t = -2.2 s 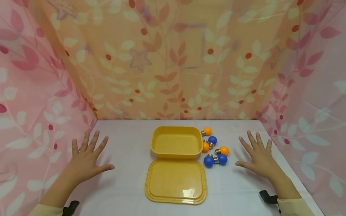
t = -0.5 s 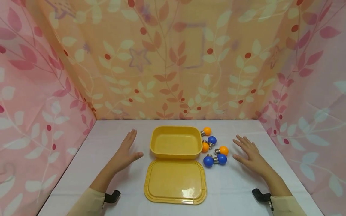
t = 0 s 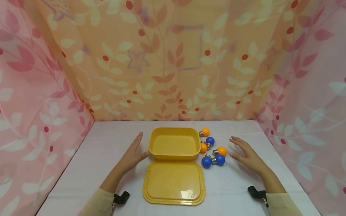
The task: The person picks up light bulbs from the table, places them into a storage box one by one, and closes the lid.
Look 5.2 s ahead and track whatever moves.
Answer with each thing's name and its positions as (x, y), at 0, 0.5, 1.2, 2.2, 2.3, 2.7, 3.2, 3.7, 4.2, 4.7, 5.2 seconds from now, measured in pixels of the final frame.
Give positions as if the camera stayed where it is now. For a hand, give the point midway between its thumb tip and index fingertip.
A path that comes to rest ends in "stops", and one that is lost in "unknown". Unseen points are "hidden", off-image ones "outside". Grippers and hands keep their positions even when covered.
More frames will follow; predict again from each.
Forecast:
orange light bulb: (221, 152) (221, 152) (221, 152) (224, 147) (223, 146) (213, 134) (194, 130) (177, 131) (167, 141) (159, 149) (159, 149)
left hand: (145, 143) (148, 144) (151, 146) stops
right hand: (230, 148) (227, 149) (223, 150) (225, 147) (225, 145) (214, 134) (194, 130) (176, 130) (165, 140) (162, 139) (180, 132)

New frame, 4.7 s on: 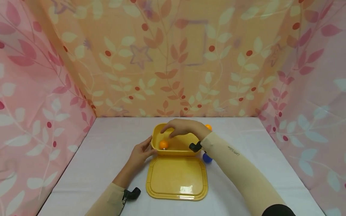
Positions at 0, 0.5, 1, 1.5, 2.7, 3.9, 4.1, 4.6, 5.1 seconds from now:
blue light bulb: (221, 154) (221, 154) (221, 154) (221, 154) (220, 153) (222, 143) (220, 139) (208, 130) (196, 127)
right hand: (165, 136) (183, 129) (200, 134) (216, 143) (221, 153) (223, 143) (221, 139) (208, 130) (196, 126)

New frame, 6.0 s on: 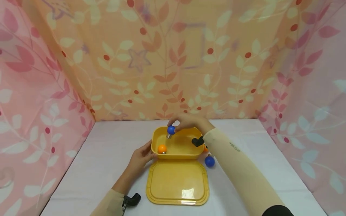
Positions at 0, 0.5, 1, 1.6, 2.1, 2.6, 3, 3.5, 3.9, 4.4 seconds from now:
blue light bulb: (171, 131) (164, 134) (161, 137) stops
right hand: (170, 130) (163, 133) (167, 129) (181, 129) (197, 133) (208, 135) (213, 136) (214, 138) stops

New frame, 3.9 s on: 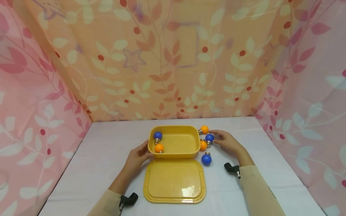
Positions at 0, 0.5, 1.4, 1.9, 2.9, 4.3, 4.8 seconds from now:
blue light bulb: (209, 139) (209, 140) (211, 137) (211, 135) (201, 125) (175, 135) (174, 143)
right hand: (210, 137) (210, 139) (212, 136) (213, 134) (202, 124) (175, 133) (173, 142)

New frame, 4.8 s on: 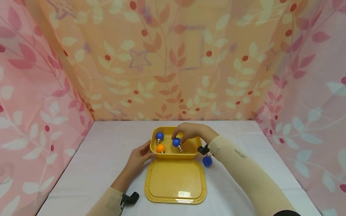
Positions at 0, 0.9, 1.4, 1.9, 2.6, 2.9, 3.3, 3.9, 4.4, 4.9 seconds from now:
blue light bulb: (177, 143) (172, 151) stops
right hand: (176, 142) (173, 146) (180, 141) (193, 138) (210, 140) (214, 141) (215, 143) (212, 144) (213, 146) (215, 142)

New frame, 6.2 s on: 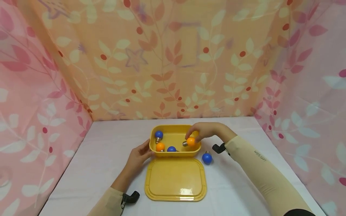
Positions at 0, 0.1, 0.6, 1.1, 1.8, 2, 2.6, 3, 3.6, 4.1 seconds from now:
blue light bulb: (207, 158) (207, 158) (207, 158) (207, 158) (207, 158) (207, 158) (205, 157) (207, 150) (192, 135) (181, 129)
right hand: (191, 141) (190, 142) (192, 141) (201, 143) (207, 153) (207, 154) (208, 156) (209, 149) (196, 134) (184, 129)

